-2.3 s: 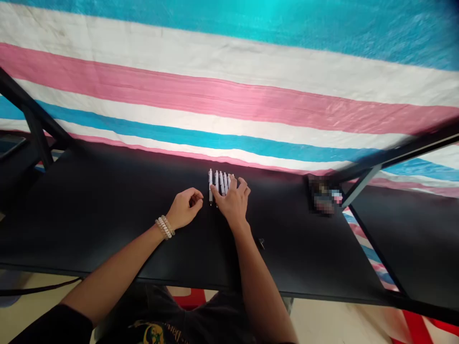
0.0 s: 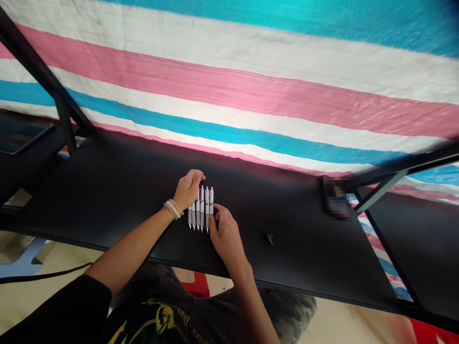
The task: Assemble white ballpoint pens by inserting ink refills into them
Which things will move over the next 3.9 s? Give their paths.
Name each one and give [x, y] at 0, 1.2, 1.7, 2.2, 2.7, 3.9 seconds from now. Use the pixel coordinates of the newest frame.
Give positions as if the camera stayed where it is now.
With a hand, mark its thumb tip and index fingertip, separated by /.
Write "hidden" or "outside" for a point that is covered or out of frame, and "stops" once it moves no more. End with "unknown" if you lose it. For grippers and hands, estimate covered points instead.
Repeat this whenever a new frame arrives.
white pen with grey grip: [212, 204] [201, 182] [203, 177] [202, 178] [203, 179] [197, 173]
left hand: [199, 172]/[204, 175] [199, 167]/[203, 165] [197, 167]/[198, 167] [194, 164]/[194, 166] [194, 165]/[194, 167] [187, 164]/[190, 165]
right hand: [213, 215]/[212, 206] [207, 194]/[209, 181] [215, 188]/[209, 185] [213, 188]/[210, 183] [211, 189]/[211, 185] [219, 189]/[213, 183]

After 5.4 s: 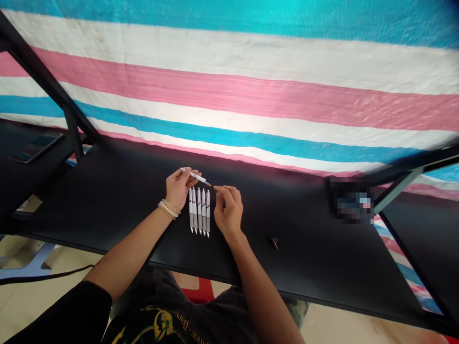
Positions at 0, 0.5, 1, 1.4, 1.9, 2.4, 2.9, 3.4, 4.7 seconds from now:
white pen with grey grip: [199, 178] [206, 185] [202, 181] [198, 180] [201, 181] [201, 183] [191, 182] [174, 183] [167, 174]
white pen with grey grip: [208, 212] [208, 212] [208, 212] [208, 212] [208, 212] [208, 212] [208, 212] [208, 212] [214, 205]
left hand: [190, 167]/[191, 169] [198, 172]/[199, 174] [195, 169]/[196, 171] [193, 168]/[195, 171] [193, 168]/[195, 171] [194, 168]/[195, 171] [185, 162]/[188, 165] [160, 162]/[168, 165] [172, 168]/[169, 161]
right hand: [221, 193]/[214, 187] [218, 194]/[218, 185] [215, 193]/[222, 183] [218, 193]/[217, 188] [214, 194]/[214, 187] [215, 194]/[213, 188] [208, 198]/[209, 189] [215, 194]/[213, 197] [215, 210]/[211, 211]

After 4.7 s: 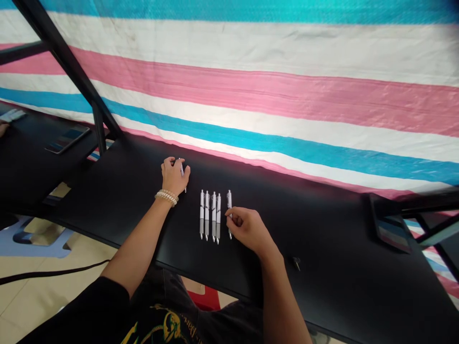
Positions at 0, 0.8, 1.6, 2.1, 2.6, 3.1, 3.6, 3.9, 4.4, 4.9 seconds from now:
white pen with grey grip: [229, 212] [225, 207] [217, 192] [217, 191] [217, 190] [218, 192] [210, 184] [208, 182] [219, 194] [219, 195]
left hand: [188, 168]/[185, 161] [221, 188]/[218, 181] [209, 179]/[212, 178] [209, 177]/[209, 179] [208, 177]/[208, 178] [208, 176]/[208, 177] [203, 173]/[203, 175] [201, 171]/[201, 174] [212, 180]/[212, 181] [213, 181]/[213, 181]
right hand: [230, 217]/[226, 218] [225, 214]/[223, 215] [229, 200]/[221, 204] [227, 201]/[227, 191] [228, 201]/[227, 195] [224, 204]/[228, 190] [230, 203]/[222, 193] [231, 203]/[224, 193] [226, 203]/[227, 193] [226, 203]/[227, 193]

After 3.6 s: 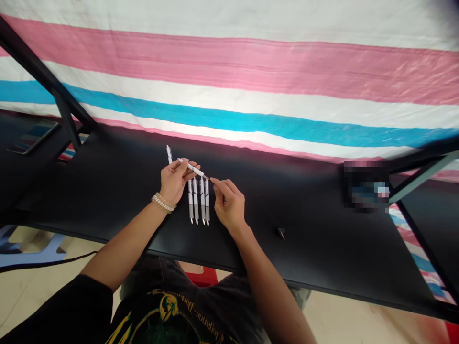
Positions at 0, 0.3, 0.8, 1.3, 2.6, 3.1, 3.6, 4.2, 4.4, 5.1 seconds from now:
white pen with grey grip: [196, 170] [194, 169] [207, 179] [207, 180] [200, 175] [199, 176] [170, 182] [138, 164] [149, 163] [159, 165]
left hand: [188, 160]/[189, 161] [185, 158]/[187, 161] [197, 166]/[198, 166] [198, 166]/[199, 167] [192, 161]/[193, 164] [194, 163]/[195, 164] [170, 154]/[178, 160] [144, 142]/[149, 152] [161, 151]/[161, 152] [165, 158]/[167, 154]
right hand: [218, 187]/[209, 178] [219, 186]/[211, 177] [213, 187]/[214, 178] [213, 187]/[214, 177] [214, 187]/[214, 182] [213, 187]/[211, 184] [211, 190]/[208, 190] [208, 202]/[206, 202] [211, 204]/[207, 205] [212, 204]/[209, 205]

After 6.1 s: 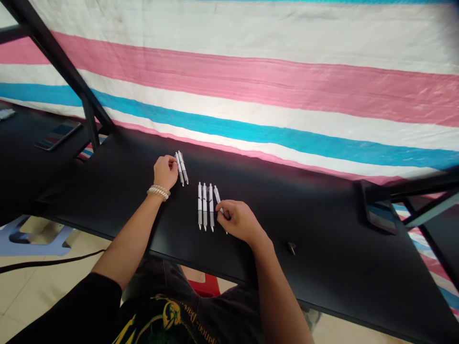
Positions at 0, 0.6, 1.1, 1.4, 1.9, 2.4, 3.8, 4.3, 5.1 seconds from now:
white pen with grey grip: [220, 207] [222, 201] [217, 199] [217, 188] [215, 182] [213, 181] [206, 174] [213, 180] [215, 182]
left hand: [174, 162]/[177, 161] [174, 160]/[175, 157] [216, 182]/[219, 179] [210, 175]/[213, 169] [204, 169]/[204, 167] [203, 168]/[202, 167] [196, 163]/[196, 163] [203, 168]/[203, 167] [204, 168]/[203, 167]
right hand: [223, 213]/[217, 214] [223, 207]/[219, 207] [218, 207]/[213, 207] [222, 197]/[219, 191] [224, 194]/[220, 188] [225, 194]/[223, 188] [233, 194]/[224, 186] [227, 196]/[222, 185] [226, 195]/[233, 183]

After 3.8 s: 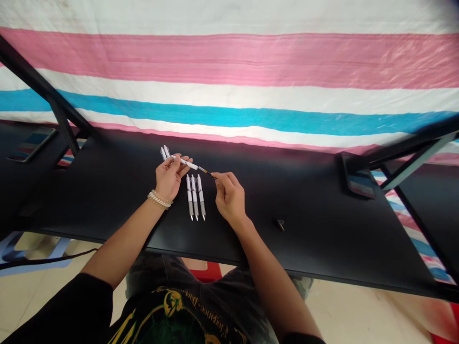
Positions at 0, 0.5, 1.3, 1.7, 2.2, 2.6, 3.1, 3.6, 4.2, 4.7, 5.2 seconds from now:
white pen with grey grip: [191, 165] [198, 170] [200, 172] [200, 173] [200, 175] [174, 184] [152, 173] [155, 169] [164, 164] [161, 158] [161, 158]
white pen with grey grip: [201, 197] [201, 197] [201, 197] [201, 197] [201, 197] [201, 197] [201, 197] [201, 196] [206, 187] [199, 173] [200, 172]
left hand: [180, 156]/[180, 156] [188, 160]/[188, 159] [188, 160]/[188, 159] [189, 160]/[189, 159] [190, 161]/[190, 161] [168, 152]/[174, 161] [134, 147]/[144, 152] [145, 144]/[146, 149] [156, 146]/[156, 149] [189, 160]/[191, 160] [188, 159]/[190, 162]
right hand: [220, 181]/[211, 175] [215, 184]/[208, 174] [213, 183]/[218, 170] [212, 184]/[218, 170] [211, 185]/[211, 178] [210, 185]/[213, 178] [210, 185]/[211, 180] [204, 205]/[200, 203] [209, 197]/[211, 195] [210, 181]/[205, 183] [211, 182]/[209, 175]

